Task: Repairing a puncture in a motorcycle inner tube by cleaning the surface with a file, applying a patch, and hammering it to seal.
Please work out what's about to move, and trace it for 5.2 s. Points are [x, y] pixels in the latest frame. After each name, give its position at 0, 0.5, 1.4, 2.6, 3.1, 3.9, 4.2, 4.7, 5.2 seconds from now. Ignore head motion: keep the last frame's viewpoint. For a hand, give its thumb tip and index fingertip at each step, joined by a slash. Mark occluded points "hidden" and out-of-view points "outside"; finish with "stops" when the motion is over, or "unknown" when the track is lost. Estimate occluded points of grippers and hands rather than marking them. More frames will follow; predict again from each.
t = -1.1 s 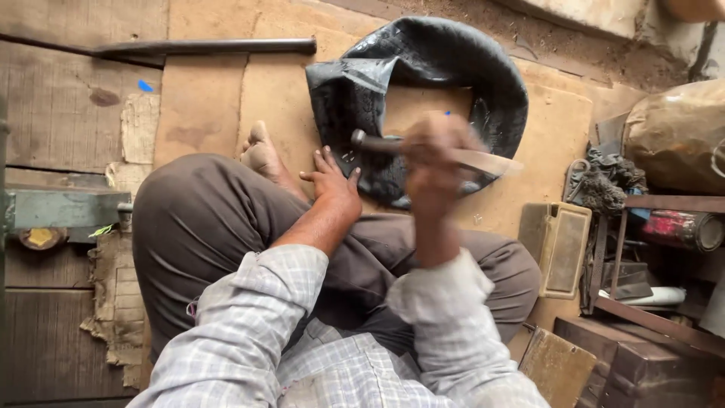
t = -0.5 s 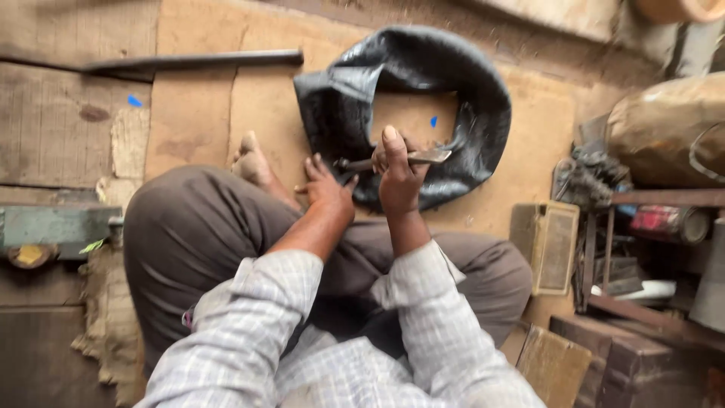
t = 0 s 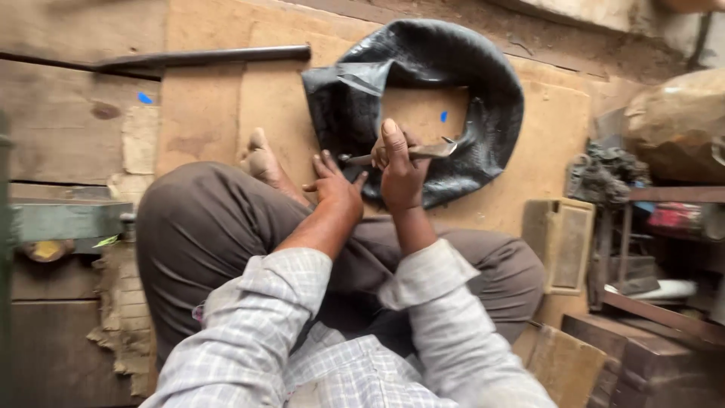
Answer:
flat-ended metal tire lever: [400, 154] [397, 149] [400, 154] [426, 149] [434, 162] [417, 154] [396, 156] [406, 158] [411, 151]
left hand: [355, 197]/[360, 168] [360, 183]/[341, 154] [353, 199]/[363, 170] [350, 196]/[361, 169] [351, 195]/[360, 169] [359, 179]/[337, 157] [352, 191]/[352, 166] [358, 191]/[353, 168] [361, 188]/[351, 165]
right hand: [390, 120]/[386, 146] [391, 119]/[390, 143] [399, 123]/[393, 137] [415, 118]/[410, 145] [431, 135]/[416, 157] [418, 119]/[409, 128] [395, 125]/[390, 146] [405, 125]/[400, 151] [410, 124]/[404, 149]

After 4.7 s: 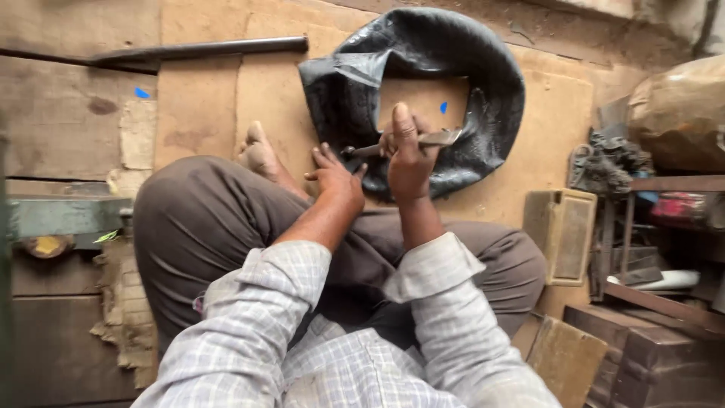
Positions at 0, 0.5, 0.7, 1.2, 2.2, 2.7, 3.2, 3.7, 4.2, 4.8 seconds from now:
flat-ended metal tire lever: [402, 144] [407, 137] [435, 152] [422, 137] [401, 145] [418, 135] [648, 175] hidden hidden hidden
black rubber inner tube: [413, 103] [413, 103] [413, 103] [413, 103] [413, 103] [413, 103] [413, 103] [417, 109] [470, 66] [686, 181]
left hand: [356, 180]/[352, 157] [360, 177]/[349, 154] [358, 180]/[354, 152] [347, 196]/[361, 161] [355, 187]/[365, 160] [364, 174]/[345, 145] [363, 185]/[381, 153] [425, 163]/[419, 129] [540, 81]/[522, 62] [722, 196]/outside
right hand: [401, 110]/[396, 138] [406, 109]/[400, 135] [421, 115]/[409, 138] [409, 105]/[395, 121] [385, 116]/[383, 130] [399, 113]/[394, 127] [647, 177]/[649, 181] [583, 309]/[604, 308] [587, 313]/[583, 314] [583, 313]/[581, 314]

